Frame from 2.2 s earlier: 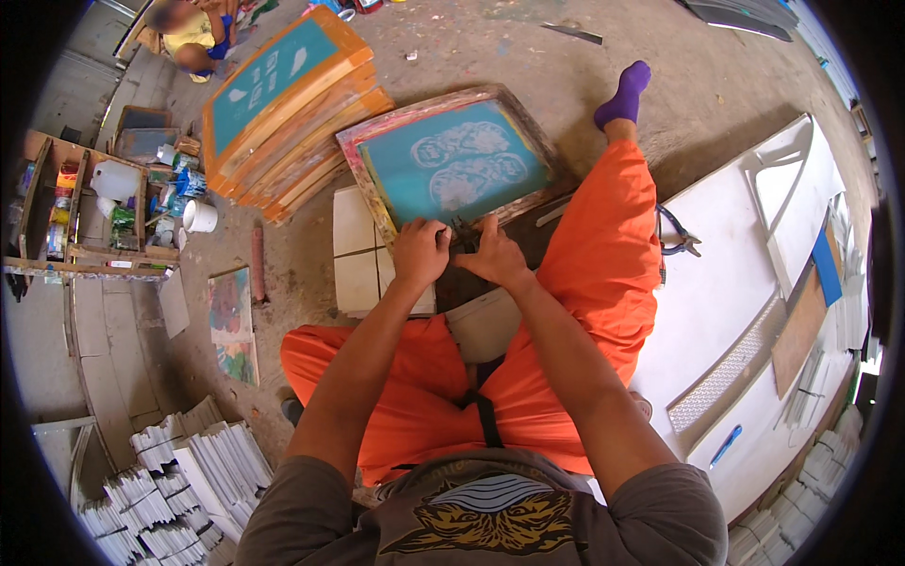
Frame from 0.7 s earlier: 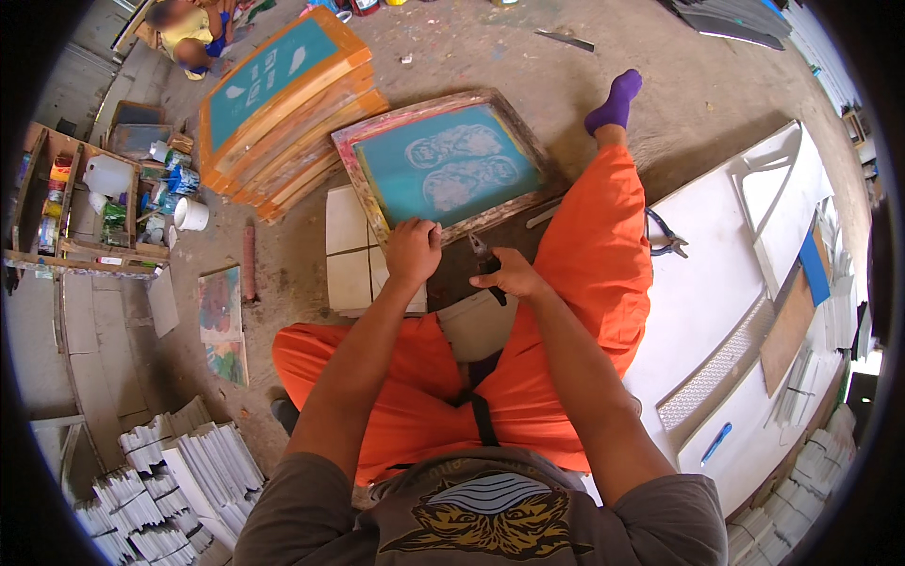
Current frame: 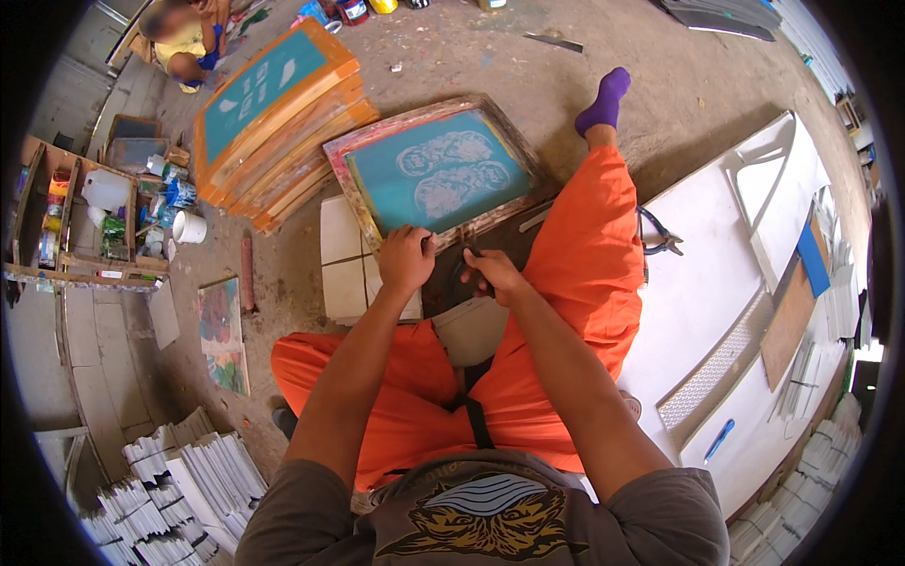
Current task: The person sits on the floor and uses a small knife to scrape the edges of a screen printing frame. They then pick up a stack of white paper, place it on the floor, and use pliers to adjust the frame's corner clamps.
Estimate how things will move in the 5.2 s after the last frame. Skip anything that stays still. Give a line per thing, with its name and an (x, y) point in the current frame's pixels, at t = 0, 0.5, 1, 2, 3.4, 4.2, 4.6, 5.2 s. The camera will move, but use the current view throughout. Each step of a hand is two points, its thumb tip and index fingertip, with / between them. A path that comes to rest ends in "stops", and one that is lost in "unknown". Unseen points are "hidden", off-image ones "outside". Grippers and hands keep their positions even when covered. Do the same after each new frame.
dark-handled metal pliers: (467, 259) (459, 253) (459, 248) (473, 240) (465, 252) (465, 240) (468, 239) (480, 239)
left hand: (433, 237)/(425, 238) (431, 236)/(425, 238) (448, 265)/(441, 254) (446, 249)/(433, 235) stops
right hand: (465, 251)/(467, 262) (464, 237)/(456, 254) (465, 238)/(454, 249) (464, 256)/(487, 250) (465, 243)/(471, 242) (463, 264)/(479, 234) (471, 257)/(485, 239) (472, 256)/(474, 250)

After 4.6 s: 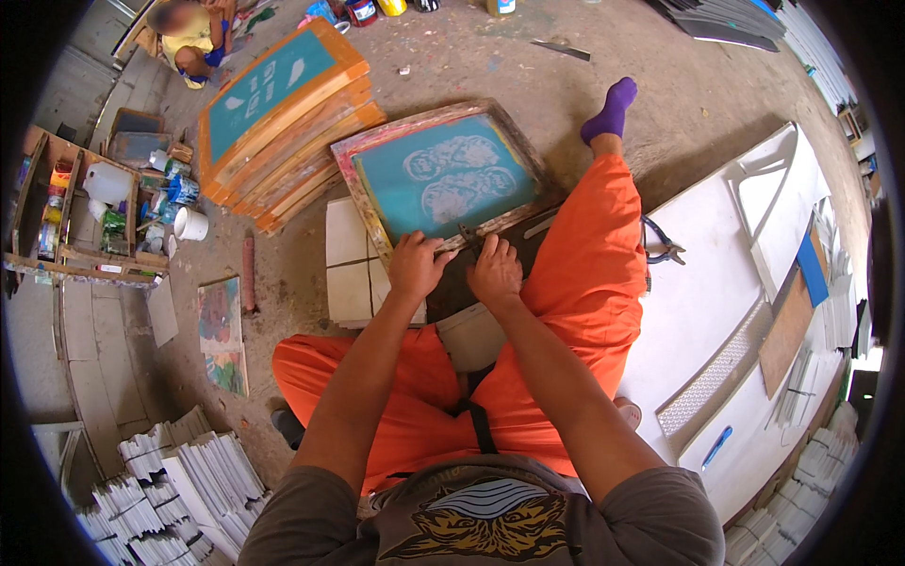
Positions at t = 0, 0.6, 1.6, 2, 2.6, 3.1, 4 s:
left hand: (452, 255)/(438, 242) (452, 255)/(440, 241) (427, 265)/(417, 245) (427, 266)/(418, 245) unknown
right hand: (476, 262)/(490, 245) (477, 261)/(479, 256) (476, 259)/(477, 262) (463, 263)/(489, 251) (475, 264)/(493, 244) (484, 270)/(490, 255) (463, 252)/(466, 263)

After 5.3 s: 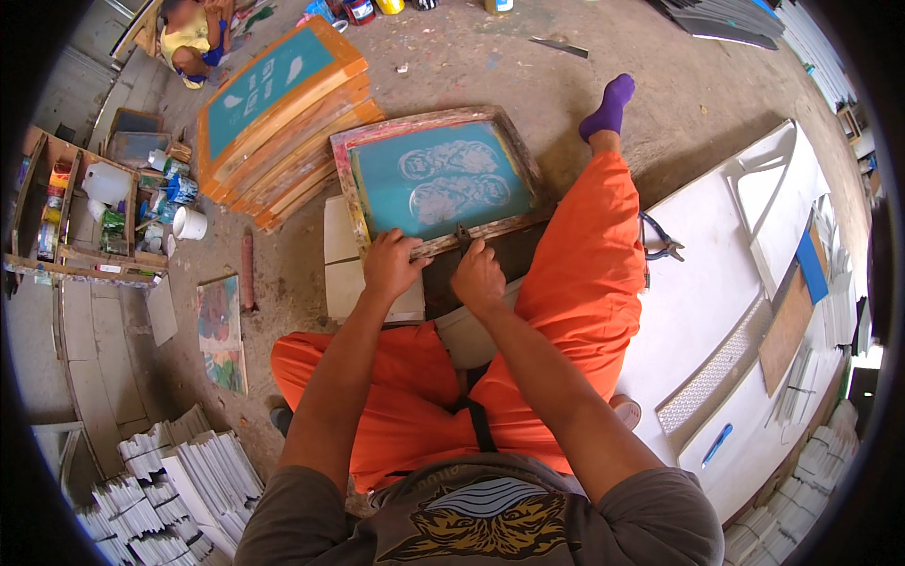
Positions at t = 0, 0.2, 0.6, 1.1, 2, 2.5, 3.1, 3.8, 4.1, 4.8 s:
dark-handled metal pliers: (465, 242) (468, 244) (481, 267) (474, 278) (484, 258) (482, 257) (486, 258) (488, 260) (485, 258) (483, 253)
right hand: (459, 266)/(476, 252) (470, 266)/(480, 250) (465, 272)/(475, 259) (469, 271)/(469, 271) (483, 251)/(490, 252) (484, 252)/(491, 247) (489, 247)/(494, 241) (492, 247)/(496, 244) (476, 262)/(497, 245) (487, 263)/(498, 246)

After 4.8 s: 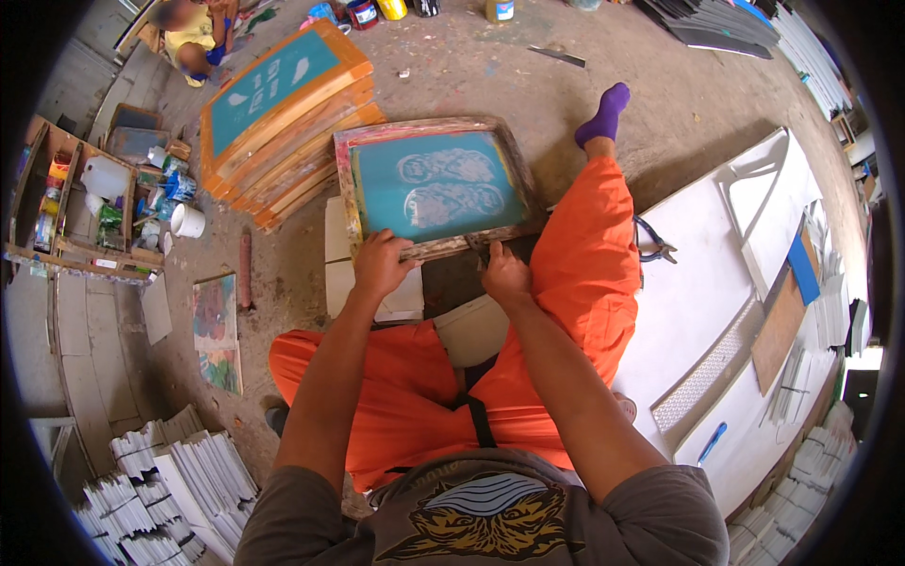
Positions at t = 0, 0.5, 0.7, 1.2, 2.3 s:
right hand: (484, 265)/(494, 249) (488, 265)/(491, 257) (475, 268)/(489, 253) (469, 252)/(472, 260) (461, 265)/(486, 251)

